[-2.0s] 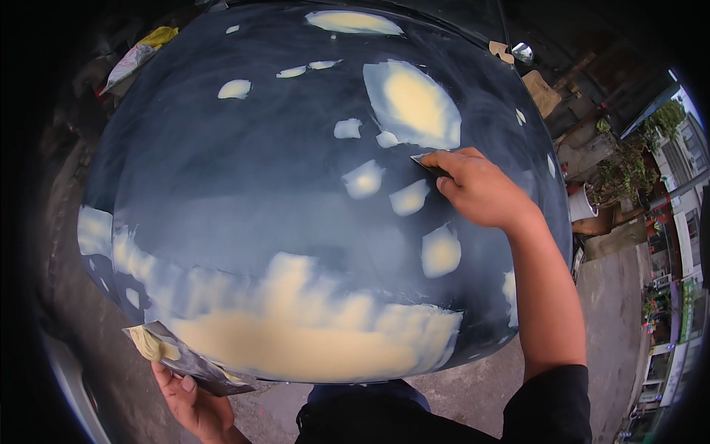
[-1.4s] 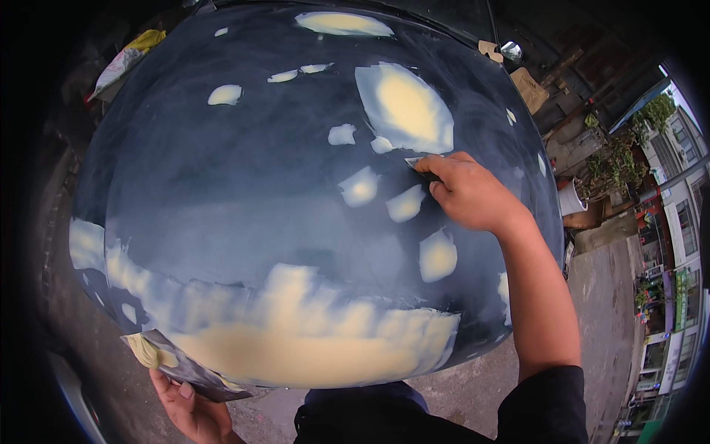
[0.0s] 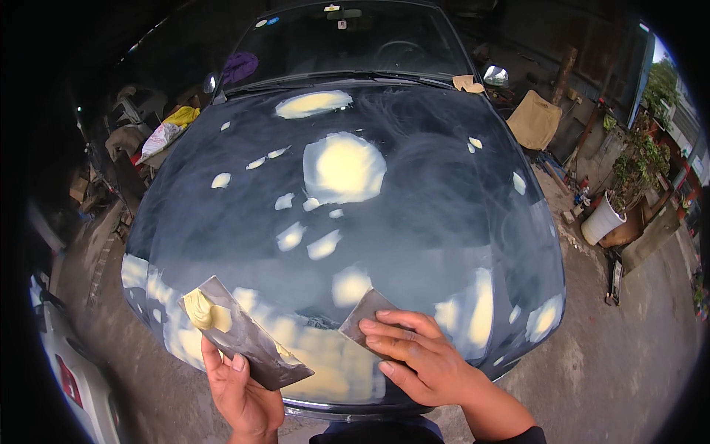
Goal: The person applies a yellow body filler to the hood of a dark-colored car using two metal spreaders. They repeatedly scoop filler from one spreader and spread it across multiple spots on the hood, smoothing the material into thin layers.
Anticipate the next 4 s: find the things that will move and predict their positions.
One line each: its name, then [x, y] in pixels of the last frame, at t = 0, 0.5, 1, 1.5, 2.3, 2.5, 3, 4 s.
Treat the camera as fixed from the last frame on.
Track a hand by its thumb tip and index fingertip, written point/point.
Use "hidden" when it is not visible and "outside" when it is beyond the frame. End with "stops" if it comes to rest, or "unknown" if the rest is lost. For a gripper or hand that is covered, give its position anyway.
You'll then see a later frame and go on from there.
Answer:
large metal spreader with yellow filler: [244, 336] [253, 381] [264, 401] [194, 393] [128, 324] [128, 314] [131, 290] [169, 226]
small metal spreader: [371, 322] [470, 332] [472, 331] [383, 354] [244, 336] [220, 318] [155, 298] [310, 382]
left hand: [239, 360]/[211, 315] [254, 401]/[222, 362] [269, 425]/[231, 387] [196, 415]/[174, 384] [123, 337]/[120, 316] [124, 329]/[120, 307] [128, 308]/[125, 284] [162, 208]/[180, 205]
right hand: [384, 365]/[366, 340] [468, 363]/[466, 337] [473, 359]/[470, 336] [389, 384]/[383, 362] [243, 368]/[242, 342] [222, 348]/[216, 327] [155, 328]/[149, 319] [289, 399]/[328, 391]

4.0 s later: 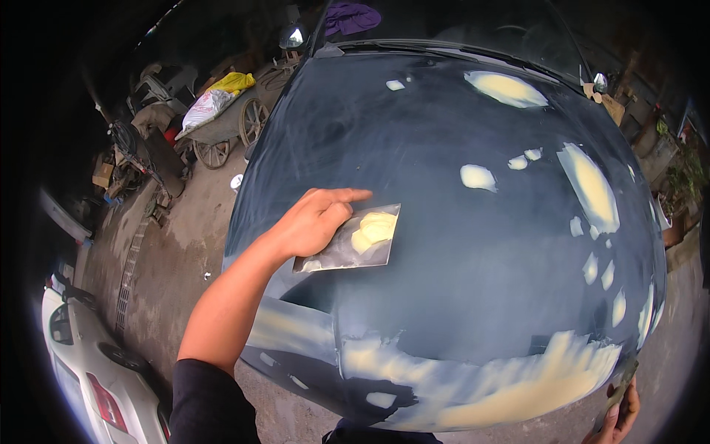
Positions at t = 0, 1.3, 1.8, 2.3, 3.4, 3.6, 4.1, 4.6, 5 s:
large metal spreader with yellow filler: [353, 241] [358, 155] [301, 167] [308, 166] [308, 167] [309, 167] [309, 169] [297, 171] [290, 171]
small metal spreader: [619, 388] [627, 317] [450, 129] [425, 130] [427, 135] [435, 126] [437, 138] [536, 105] [649, 223]
left hand: [343, 210]/[362, 200] [349, 138]/[364, 133] [284, 158]/[298, 159] [289, 157]/[301, 168] [290, 158]/[302, 169] [289, 158]/[302, 169] [289, 159]/[301, 170] [284, 162]/[294, 166] [278, 161]/[288, 166]
right hand: [613, 407]/[629, 388] [619, 345]/[630, 310] [466, 136]/[447, 126] [440, 139]/[421, 133] [444, 141]/[425, 135] [448, 134]/[429, 129] [454, 139]/[436, 134] [561, 135]/[541, 107] [650, 256]/[650, 222]

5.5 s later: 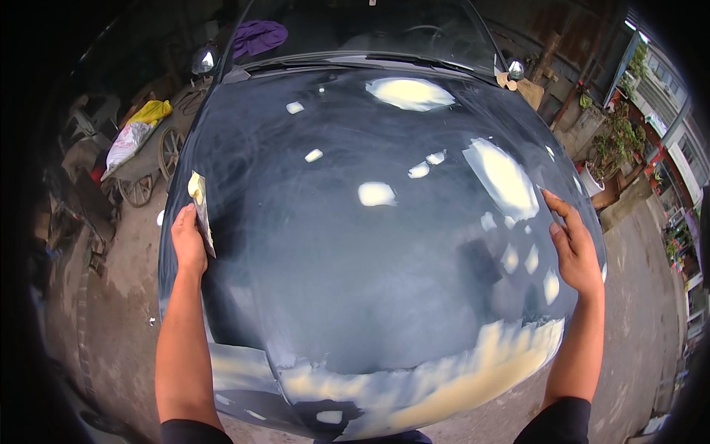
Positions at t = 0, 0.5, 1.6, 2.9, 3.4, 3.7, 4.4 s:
large metal spreader with yellow filler: [202, 212] [203, 215] [210, 210] outside outside outside outside
small metal spreader: [549, 205] [408, 121] [520, 144] [499, 414] outside outside outside
left hand: [190, 205]/[201, 209] [188, 204]/[203, 209] [197, 202]/[209, 208] outside outside outside outside
right hand: [551, 226]/[548, 197] [398, 148]/[416, 109] [524, 168]/[532, 129] [494, 437]/[503, 415] outside outside outside

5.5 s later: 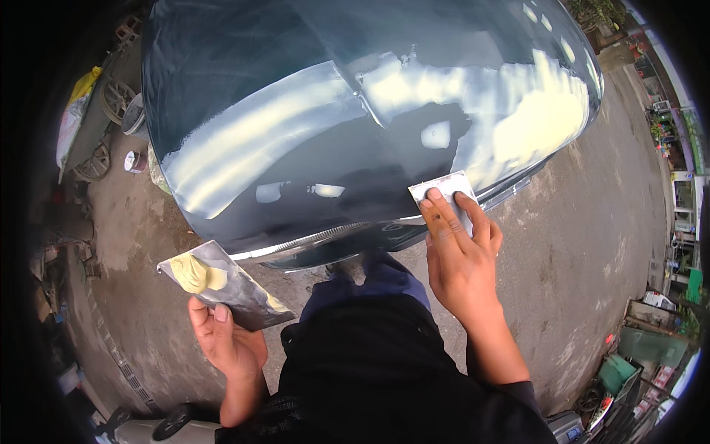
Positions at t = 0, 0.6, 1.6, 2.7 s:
large metal spreader with yellow filler: [226, 287] [233, 282] [228, 273] [257, 238]
small metal spreader: [444, 200] [431, 199] [427, 194] [306, 293]
left hand: [219, 311]/[202, 279] [224, 306]/[210, 271] [216, 296]/[207, 260] [235, 269]/[237, 231]
right hand: [440, 238]/[429, 203] [425, 235]/[417, 197] [403, 236]/[408, 194] [334, 346]/[318, 312]

